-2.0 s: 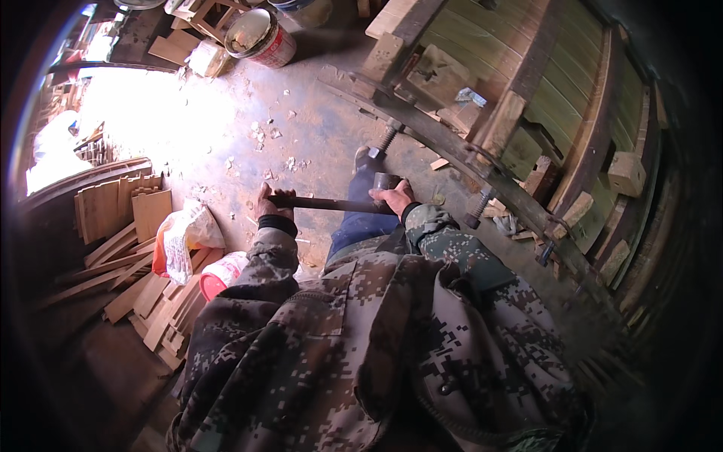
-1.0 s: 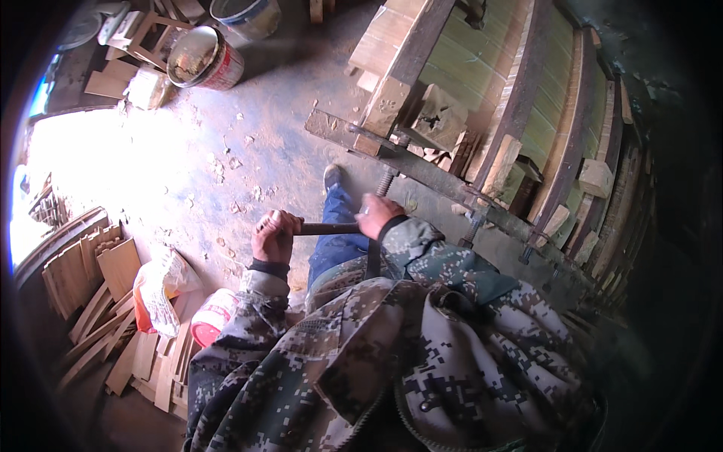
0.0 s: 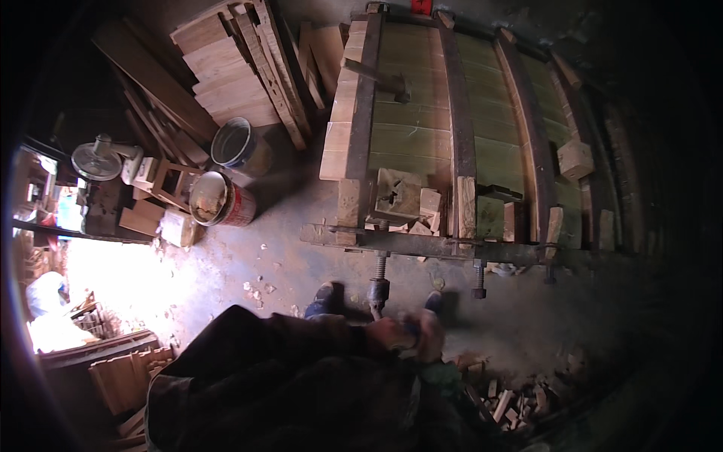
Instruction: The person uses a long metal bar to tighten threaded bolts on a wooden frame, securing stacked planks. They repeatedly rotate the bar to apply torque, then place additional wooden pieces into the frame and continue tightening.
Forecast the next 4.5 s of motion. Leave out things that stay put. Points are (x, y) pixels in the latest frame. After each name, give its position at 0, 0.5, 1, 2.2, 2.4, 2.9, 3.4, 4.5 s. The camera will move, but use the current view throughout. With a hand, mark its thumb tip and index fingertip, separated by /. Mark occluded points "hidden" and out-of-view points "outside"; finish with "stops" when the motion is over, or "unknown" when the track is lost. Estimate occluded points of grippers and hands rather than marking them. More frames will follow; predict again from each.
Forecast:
long metal bar wrench with socket: (382, 316) (373, 315) (380, 306) (412, 323) (395, 319) (342, 318) (359, 318) (322, 298)
threaded hex-head bolt: (381, 268) (370, 265) (379, 268) (380, 269) (380, 269) (380, 269) (389, 272) (352, 258)
left hand: (402, 350)/(406, 346) (404, 349)/(408, 347) (441, 328)/(438, 328) (402, 336)/(400, 321) (398, 325)/(394, 322) (301, 305)/(307, 305) (296, 302)/(306, 300) (249, 279)/(253, 282)
right hand: (415, 321)/(406, 318) (378, 321)/(385, 325) (464, 313)/(464, 310) (432, 331)/(431, 323) (403, 340)/(380, 337) (393, 315)/(393, 311) (393, 309)/(400, 305) (449, 378)/(448, 379)

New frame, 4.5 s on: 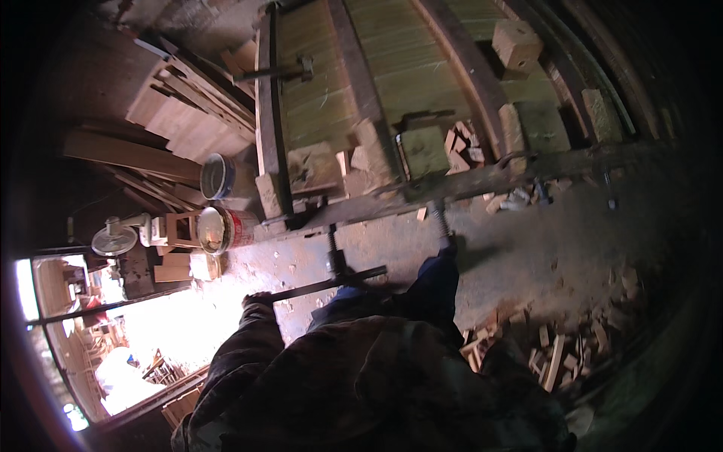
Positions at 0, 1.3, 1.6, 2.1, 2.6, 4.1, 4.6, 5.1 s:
long metal bar wrench with socket: (320, 286) (315, 311) (369, 313) (429, 290) (410, 289) (425, 286) (434, 325) (502, 265)
left hand: (248, 288)/(251, 289) (260, 306)/(264, 316) (309, 301)/(310, 311) (351, 311)/(361, 309) (340, 297)/(351, 303) (348, 311)/(359, 317) (362, 333)/(372, 344) (437, 272)/(446, 285)
right hand: (476, 340)/(477, 340) (344, 282)/(354, 277) (403, 290)/(429, 276) (439, 259)/(458, 243) (444, 259)/(462, 238) (558, 234)/(558, 236) (454, 287)/(447, 286) (523, 234)/(527, 224)

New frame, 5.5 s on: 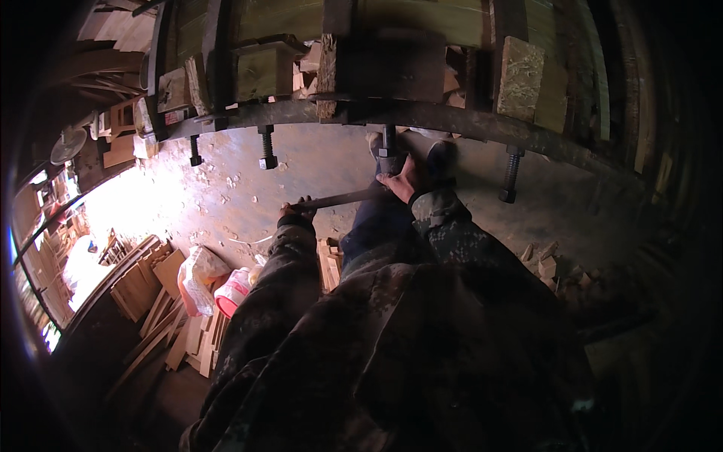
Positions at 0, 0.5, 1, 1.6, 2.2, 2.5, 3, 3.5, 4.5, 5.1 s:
long metal bar wrench with socket: (352, 197) (375, 184) (359, 185) (357, 189) (384, 209) (364, 226) (344, 208) (394, 185) (422, 182) (421, 182)
threaded hex-head bolt: (389, 141) (387, 137) (385, 135) (407, 139) (433, 177) (356, 197) (363, 205) (398, 140) (402, 137) (390, 139)
left hand: (283, 204)/(295, 200) (304, 181)/(312, 179) (295, 183)/(296, 188) (264, 219)/(278, 224) (364, 233)/(352, 211) (380, 232)/(396, 220) (361, 220)/(375, 210) (403, 245)/(412, 238) (475, 200)/(470, 187) (450, 197)/(452, 189)
right hand: (378, 176)/(406, 149) (382, 164)/(409, 150) (388, 167)/(414, 147) (461, 188)/(455, 169) (474, 170)/(479, 157) (342, 242)/(346, 215) (350, 213)/(347, 194) (405, 226)/(415, 207) (515, 182)/(524, 179) (485, 191)/(478, 186)

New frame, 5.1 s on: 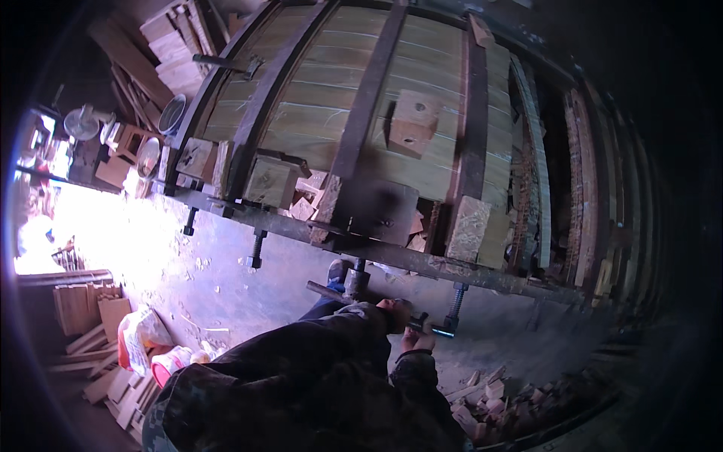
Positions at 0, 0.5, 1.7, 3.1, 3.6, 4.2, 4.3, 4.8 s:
long metal bar wrench with socket: (378, 308) (407, 327) (333, 307) (321, 304) (322, 336) (391, 343) (392, 344) (405, 344)
threaded hex-head bolt: (360, 267) (360, 267) (371, 278) (349, 266) (359, 270) stops
left hand: (402, 323)/(404, 316) (399, 335)/(399, 329) (259, 283)/(272, 284) (243, 292)/(254, 300) (260, 314)/(266, 324) (331, 315)/(335, 322) (330, 321)/(336, 324) (341, 321)/(351, 323)
right hand: (433, 319)/(427, 315) (417, 328)/(416, 319) (372, 305)/(370, 298) (470, 343)/(470, 344) (349, 319)/(349, 316) (427, 337)/(437, 329) (431, 338)/(441, 330) (438, 333)/(449, 327)

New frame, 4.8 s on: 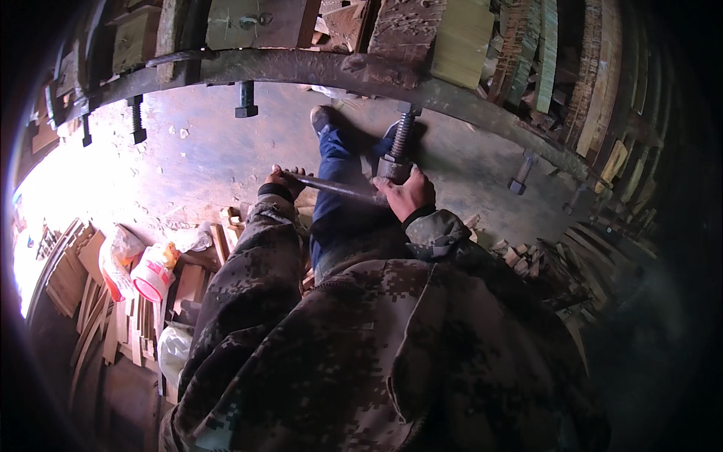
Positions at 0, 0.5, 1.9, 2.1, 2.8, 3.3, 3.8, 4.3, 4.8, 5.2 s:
long metal bar wrench with socket: (345, 190) (339, 183) (406, 241) (402, 251) (421, 204) (388, 194) (371, 185) (418, 210) (336, 211) (323, 190)
threaded hex-head bolt: (401, 136) (406, 130) (438, 212) (438, 231) (473, 142) (405, 132) (375, 125) (401, 134) stops
left hand: (272, 167)/(283, 167) (259, 160)/(261, 166) (422, 271)/(427, 256) (421, 282)/(430, 268) (461, 273)/(466, 260) (474, 218)/(471, 208) (453, 206)/(449, 196) (433, 221)/(432, 209) (294, 202)/(304, 207) (227, 179)/(248, 189)
right hand: (380, 179)/(399, 170) (385, 182)/(410, 162) (454, 265)/(456, 253) (429, 282)/(432, 272) (490, 234)/(490, 229) (467, 188)/(463, 185) (440, 174)/(439, 180) (463, 208)/(452, 187) (376, 188)/(383, 180) (376, 174)/(398, 170)

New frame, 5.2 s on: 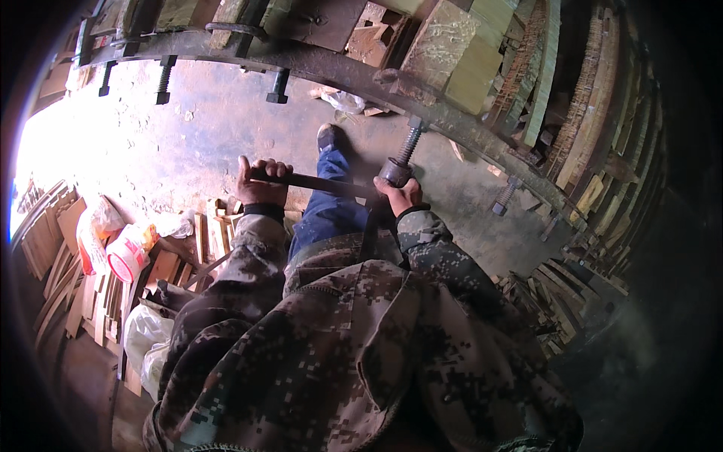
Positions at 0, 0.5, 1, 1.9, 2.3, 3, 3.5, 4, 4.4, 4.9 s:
long metal bar wrench with socket: (328, 185) (338, 185) (337, 195) (344, 203) (338, 201) (342, 225) (333, 253) (232, 164) (226, 135) (214, 137)
threaded hex-head bolt: (409, 145) (393, 138) (405, 145) stops
long pale wooden strip: (548, 68) (548, 68) (551, 38) (562, 33) (560, 25) (546, 34) stops
left hand: (240, 158)/(259, 170) (228, 157)/(240, 172) (220, 196)/(242, 208) (233, 200)/(254, 215) (231, 195)/(249, 209) (321, 232)/(330, 244) (278, 235)/(280, 263) (162, 165)/(165, 178) (156, 129)/(166, 136) (159, 128)/(166, 140)
right hand: (377, 179)/(395, 180) (434, 178)/(436, 163) (514, 104)/(534, 98) (507, 110)/(516, 111) (499, 84)/(516, 78) (353, 222)/(336, 204) (377, 188)/(378, 182) (292, 119)/(296, 117) (280, 98)/(293, 98) (234, 125)/(232, 107)

